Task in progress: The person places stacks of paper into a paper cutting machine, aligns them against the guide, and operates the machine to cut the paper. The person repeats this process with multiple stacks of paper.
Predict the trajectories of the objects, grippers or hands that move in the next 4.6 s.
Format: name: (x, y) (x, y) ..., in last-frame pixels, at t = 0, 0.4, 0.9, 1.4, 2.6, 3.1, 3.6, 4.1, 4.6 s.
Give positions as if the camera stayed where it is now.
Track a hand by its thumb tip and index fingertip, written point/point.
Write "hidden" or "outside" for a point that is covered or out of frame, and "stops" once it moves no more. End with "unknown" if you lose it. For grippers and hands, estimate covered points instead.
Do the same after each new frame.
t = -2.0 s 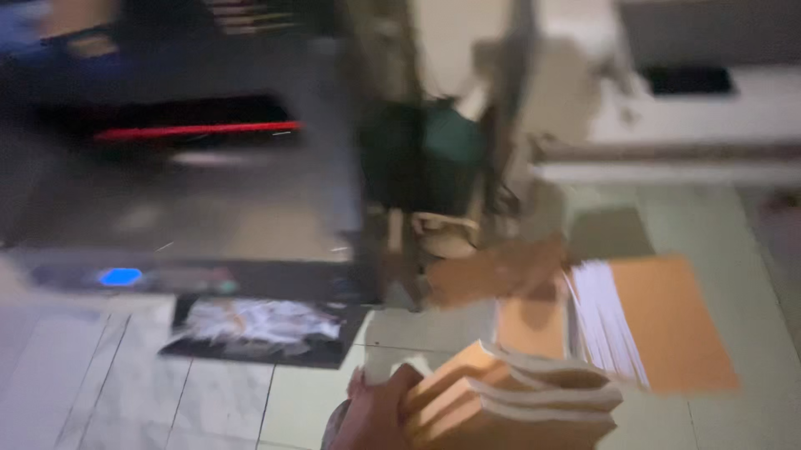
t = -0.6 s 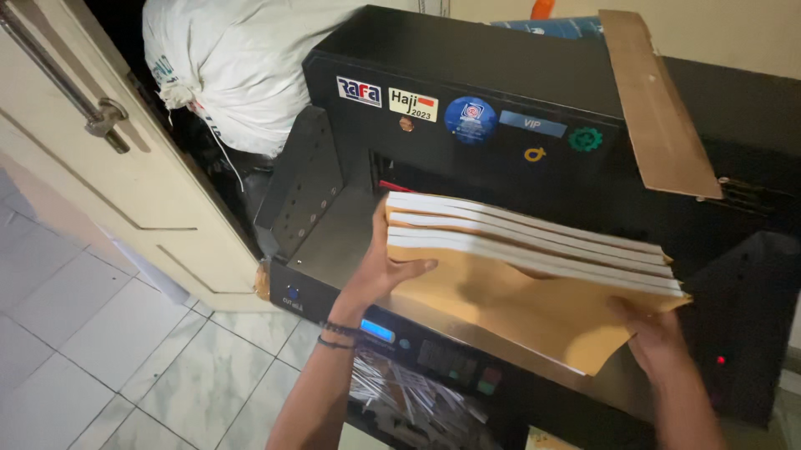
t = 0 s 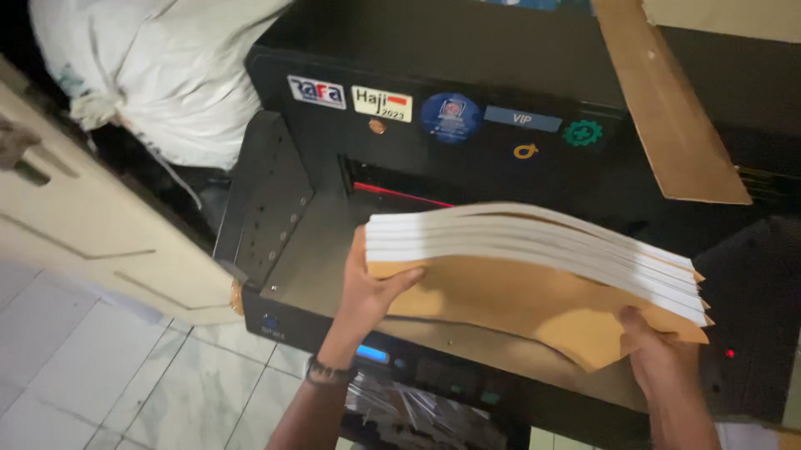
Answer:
stack of orange-covered paper booklets: (532, 281) (514, 293) (528, 285) (441, 311) (511, 244) (444, 220) (491, 248) (472, 286) (481, 300)
left hand: (422, 274)/(398, 239) (398, 287)/(389, 217) (507, 311)/(509, 267) (395, 320)/(374, 278) (407, 284)/(378, 238) (412, 285)/(383, 242) (314, 290)/(282, 243) (335, 293)/(325, 231) (337, 292)/(350, 287)
right hand: (623, 313)/(645, 279) (603, 347)/(621, 317) (599, 358)/(616, 359) (472, 356)/(457, 349) (567, 317)/(588, 291) (447, 240)/(450, 161) unknown

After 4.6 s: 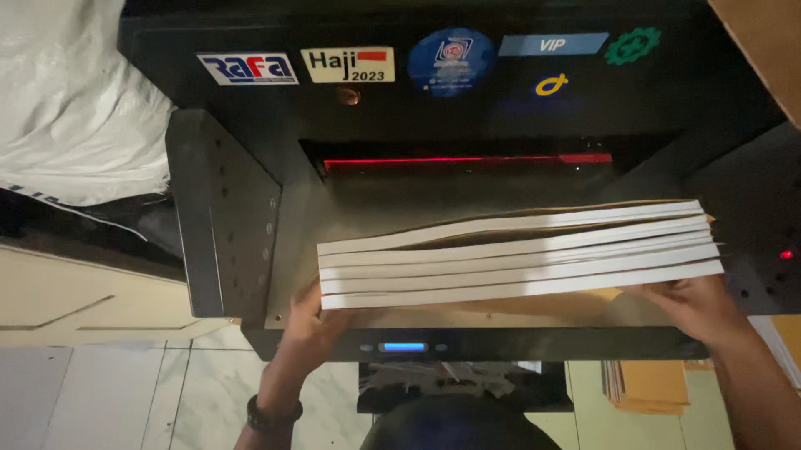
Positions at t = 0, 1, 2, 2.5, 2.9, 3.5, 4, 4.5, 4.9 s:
stack of orange-covered paper booklets: (516, 260) (480, 200) (476, 185) (468, 154) (463, 143) (467, 143) (461, 152) (458, 140) (467, 145)
left hand: (359, 302)/(369, 288) (383, 194)/(367, 194) (416, 253)/(388, 236) (409, 210)/(400, 184) (446, 168)/(413, 162) (395, 141)/(361, 117) (378, 151)/(373, 146) stops
right hand: (631, 295)/(641, 292) (564, 178)/(570, 179) (542, 286)/(554, 251) (519, 189)/(545, 163) (491, 178)/(519, 152) (543, 161)/(585, 130) (547, 145)/(568, 128) (550, 136)/(557, 150) (545, 151)/(564, 138)

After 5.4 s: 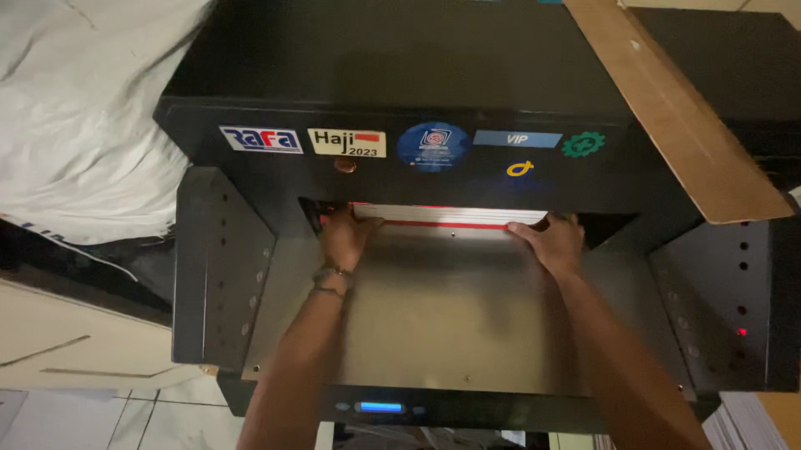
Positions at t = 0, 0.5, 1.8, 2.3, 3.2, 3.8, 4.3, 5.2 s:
brown cardboard strip: (663, 106) (663, 106) (663, 106) (679, 76) (472, 246) (465, 222) hidden hidden
left hand: (384, 225)/(361, 217) (381, 211)/(367, 217) (394, 207)/(371, 210) (410, 337)/(392, 301) (337, 254)/(319, 240) (337, 215)/(329, 214) (359, 229)/(351, 213) (359, 227)/(340, 207)
right hand: (513, 223)/(539, 234) (519, 228)/(541, 243) (522, 222)/(545, 226) (758, 223)/(692, 158) (602, 270)/(601, 265) (584, 251)/(606, 251) (572, 242)/(597, 221) (568, 242)/(595, 222)

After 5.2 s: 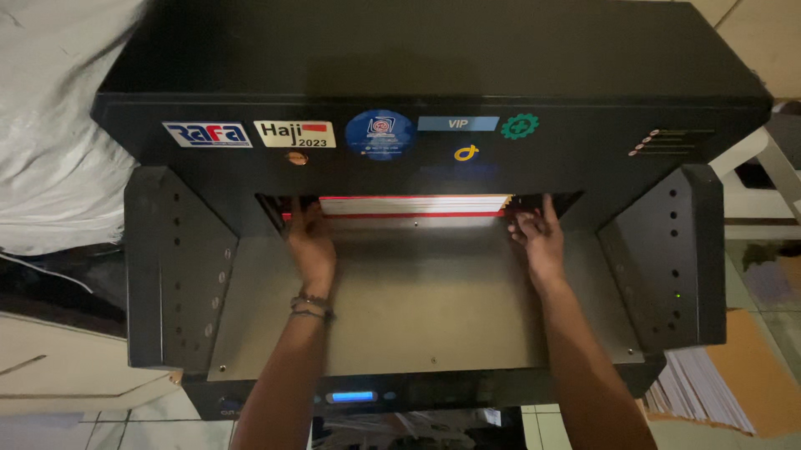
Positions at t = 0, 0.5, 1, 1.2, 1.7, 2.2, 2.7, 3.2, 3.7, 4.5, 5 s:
left hand: (321, 224)/(300, 205) (321, 244)/(308, 226) (217, 403)/(201, 389) (230, 414)/(224, 392) (231, 415)/(212, 390) (231, 414)/(208, 390) (231, 415)/(214, 390) (231, 414)/(215, 390) (233, 415)/(212, 386) (232, 418)/(211, 388) (251, 421)/(207, 391)
right hand: (523, 226)/(547, 205) (525, 263)/(534, 247) (619, 386)/(662, 369) (619, 388)/(658, 363) (628, 399)/(657, 363) (624, 393)/(651, 370) (623, 394)/(651, 371) (624, 392)/(652, 374) (624, 394)/(653, 370) (624, 393)/(650, 366) (611, 393)/(658, 371)

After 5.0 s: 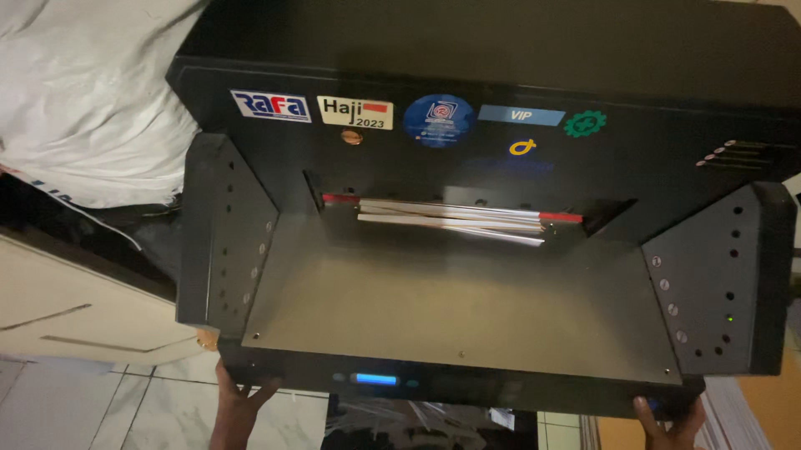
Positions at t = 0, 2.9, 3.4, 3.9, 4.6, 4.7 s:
bunch of white paper trimmings: (451, 221) (457, 229) (527, 357) outside hidden hidden
left hand: (276, 389)/(237, 356) (384, 233)/(379, 205) (463, 448)/(464, 446) outside/(407, 437) (384, 422)/(391, 415) (373, 417)/(381, 411)
right hand: (639, 411)/(693, 394) (524, 449)/(541, 419) (503, 421)/(480, 410) outside (416, 287)/(427, 255) (390, 254)/(416, 220)

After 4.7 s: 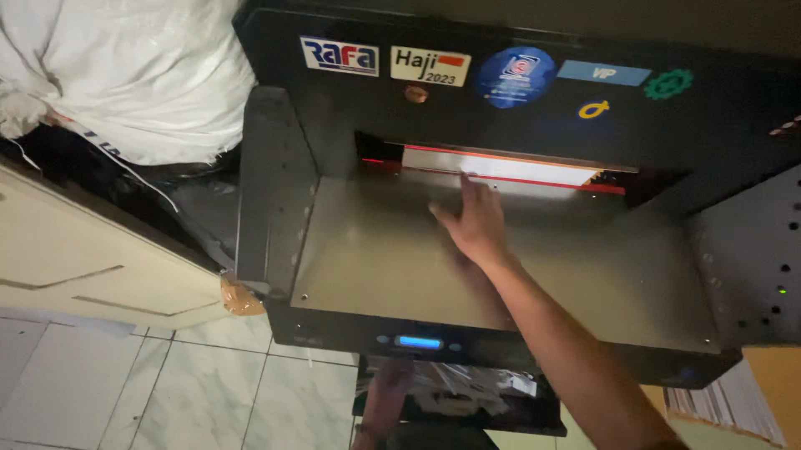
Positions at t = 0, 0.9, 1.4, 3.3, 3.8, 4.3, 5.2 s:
brown cardboard strip: (511, 155) hidden hidden hidden hidden (561, 256) (764, 44)
left hand: (411, 377)/(417, 372) (397, 306)/(405, 293) (418, 207)/(411, 188) (416, 206)/(422, 200) (409, 203)/(416, 198) (392, 210)/(395, 197) (411, 175)/(410, 174)
right hand: (436, 219)/(462, 184) (483, 228)/(485, 211) (467, 194)/(477, 180) unknown

